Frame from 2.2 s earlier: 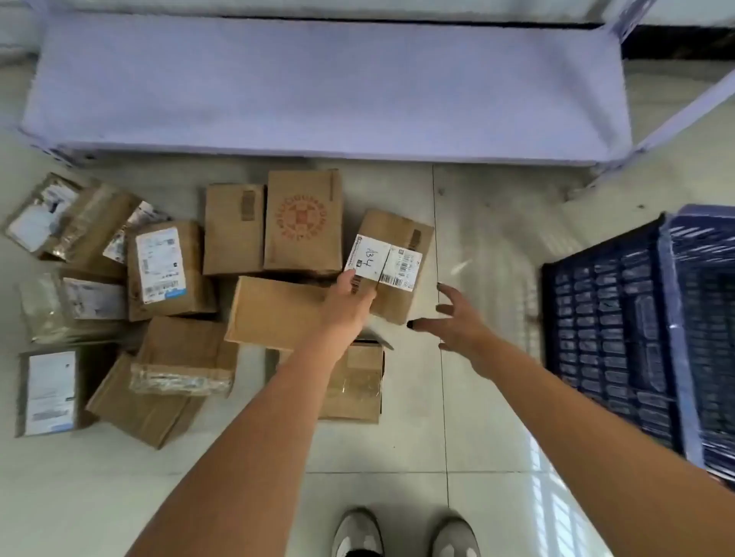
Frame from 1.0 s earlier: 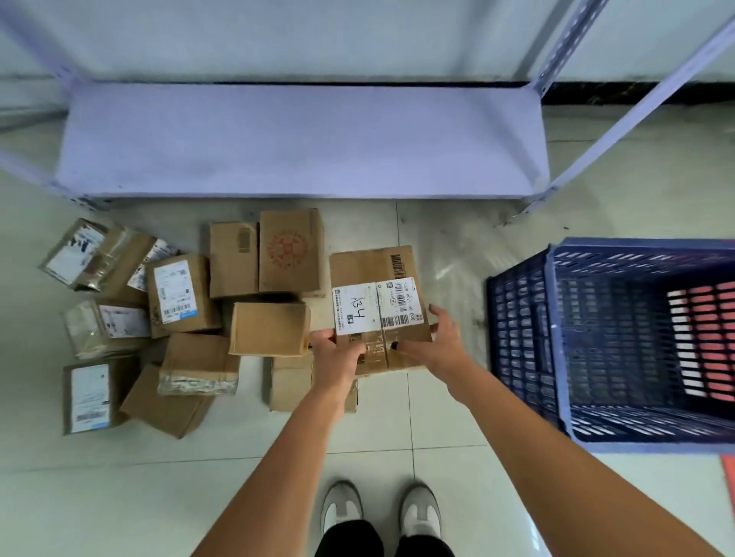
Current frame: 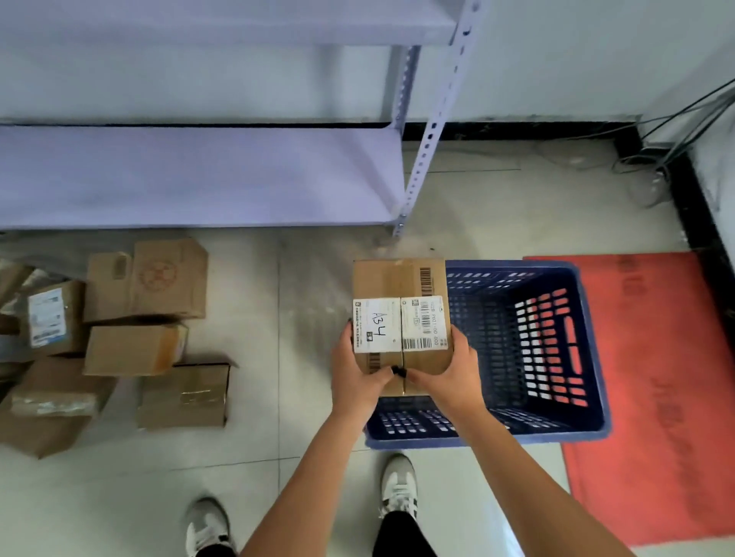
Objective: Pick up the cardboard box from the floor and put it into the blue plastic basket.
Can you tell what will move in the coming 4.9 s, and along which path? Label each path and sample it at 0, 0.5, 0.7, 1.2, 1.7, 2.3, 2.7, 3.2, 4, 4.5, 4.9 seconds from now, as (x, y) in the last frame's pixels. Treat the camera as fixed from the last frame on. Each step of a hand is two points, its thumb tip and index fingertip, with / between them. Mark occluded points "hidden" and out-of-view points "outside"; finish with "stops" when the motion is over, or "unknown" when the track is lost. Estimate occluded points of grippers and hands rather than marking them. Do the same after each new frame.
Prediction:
cardboard box with label marked 134: (400, 326) (430, 343) (410, 340) (396, 327) stops
cardboard box with round red logo: (169, 278) (169, 278) (169, 278) (169, 278) (169, 278) (169, 278) (169, 278) (168, 276) (178, 253) (206, 234) (303, 223)
left hand: (395, 370)/(361, 318) (420, 373)/(395, 338) (400, 367)/(379, 336) (389, 359)/(372, 333) (399, 352)/(381, 335) (286, 268)/(259, 236) (112, 294)/(95, 261) (117, 306)/(104, 287) (124, 266)/(113, 255) (94, 215)/(115, 202) (219, 228)/(237, 213)
right hand: (392, 373)/(438, 324) (436, 378)/(456, 344) (421, 369)/(436, 338) (404, 356)/(424, 329) (405, 350)/(426, 326) (296, 279)/(331, 241) (140, 288)/(192, 251) (142, 313)/(177, 285) (143, 276)/(176, 254) (173, 222)/(198, 217) (318, 224)/(336, 220)

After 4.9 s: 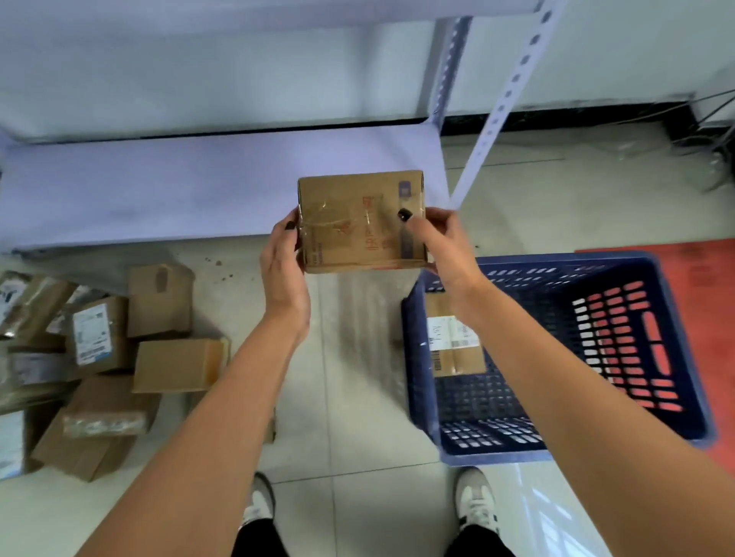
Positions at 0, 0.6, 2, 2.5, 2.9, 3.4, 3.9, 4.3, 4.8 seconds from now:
cardboard box with round red logo: (362, 222) (501, 292) (460, 324) stops
cardboard box with orange tape: (180, 365) (180, 365) (180, 365) (180, 365) (180, 365) (180, 365) (184, 362) (167, 358) (276, 317)
left hand: (291, 228)/(306, 212) (479, 259)/(483, 263) (469, 331)/(450, 302) (378, 356)/(357, 326) (190, 448)/(184, 415) (117, 408)/(103, 389) (144, 377)/(135, 359) (99, 349)/(125, 342) (188, 315)/(212, 311)
right hand: (402, 217)/(414, 213) (556, 295)/(568, 243) (483, 338)/(491, 301) (393, 372)/(402, 315) (233, 447)/(257, 394) (163, 406)/(193, 369) (168, 377)/(205, 350) (164, 331)/(191, 328) (328, 305)/(309, 311)

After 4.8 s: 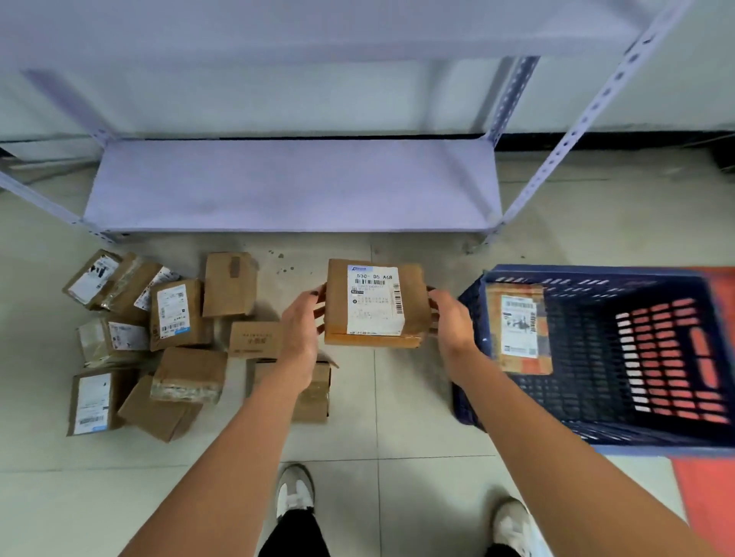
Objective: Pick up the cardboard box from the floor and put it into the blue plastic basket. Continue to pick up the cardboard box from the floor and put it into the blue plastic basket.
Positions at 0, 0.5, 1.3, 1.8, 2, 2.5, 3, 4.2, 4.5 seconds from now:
cardboard box with orange tape: (376, 302) (620, 384) (533, 400) (511, 398) (512, 398) (506, 396) stops
left hand: (316, 292)/(337, 291) (585, 386)/(575, 373) (527, 409)/(505, 394) (510, 393)/(493, 391) (506, 398)/(491, 390) (502, 388)/(489, 384) (545, 402)/(519, 369) (161, 389)/(137, 369) (170, 393)/(153, 379)
right hand: (429, 293)/(410, 298) (696, 377)/(672, 370) (560, 396)/(560, 389) (528, 404)/(538, 394) (531, 404)/(537, 394) (522, 398)/(523, 389) (559, 412)/(559, 380) (205, 392)/(226, 368) (191, 400)/(216, 376)

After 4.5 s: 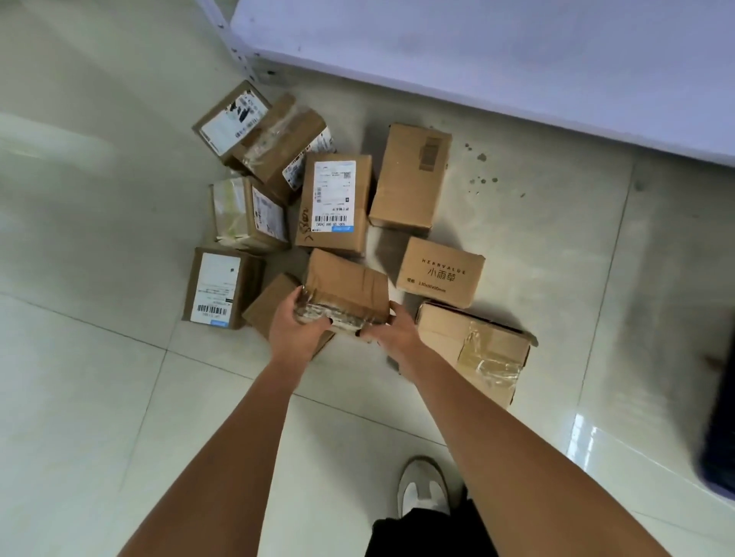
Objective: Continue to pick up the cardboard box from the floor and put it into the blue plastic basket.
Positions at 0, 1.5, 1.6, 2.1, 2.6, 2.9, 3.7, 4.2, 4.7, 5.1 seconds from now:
clear-taped cardboard box with yellow-marked label: (343, 292) outside outside outside outside outside outside stops
left hand: (328, 318)/(302, 288) outside outside outside outside outside outside (482, 311)/(439, 222) (368, 267)/(341, 227) (321, 245)/(297, 223)
right hand: (353, 336)/(379, 308) outside outside outside outside outside outside (518, 315)/(557, 262) (392, 278)/(422, 244) (335, 257)/(365, 228)

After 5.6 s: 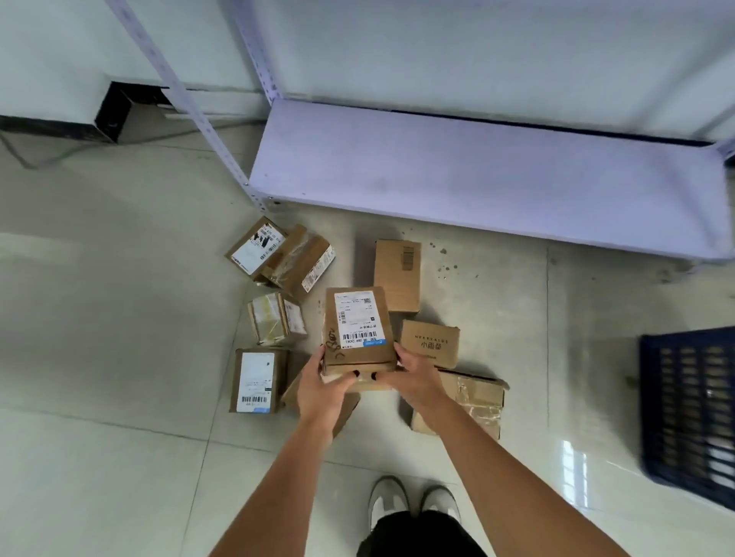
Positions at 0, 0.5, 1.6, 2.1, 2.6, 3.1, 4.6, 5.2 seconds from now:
cardboard box with blue-white label and black scribble: (358, 331) (498, 350) outside outside outside outside outside outside
left hand: (355, 375)/(328, 346) (520, 387)/(423, 336) outside outside outside outside (616, 484)/(567, 426) (438, 410)/(412, 387)
right hand: (367, 379)/(389, 345) (547, 447)/(545, 395) outside outside outside outside (650, 483)/(639, 433) (497, 414)/(502, 383)

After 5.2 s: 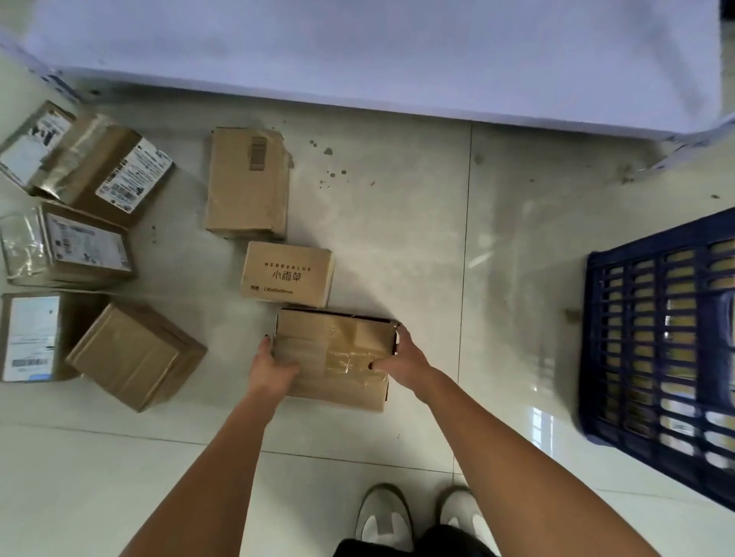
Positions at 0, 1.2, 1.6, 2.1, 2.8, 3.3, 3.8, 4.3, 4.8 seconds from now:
flat taped cardboard box marked 7786: (334, 358) outside outside outside outside outside stops
left hand: (296, 365)/(269, 336) outside outside outside outside outside (242, 323)/(220, 256) (231, 297)/(221, 264) (219, 284)/(228, 258)
right hand: (375, 366)/(394, 324) outside outside outside outside outside (308, 314)/(357, 257) (286, 290)/(327, 262) (278, 254)/(309, 244)

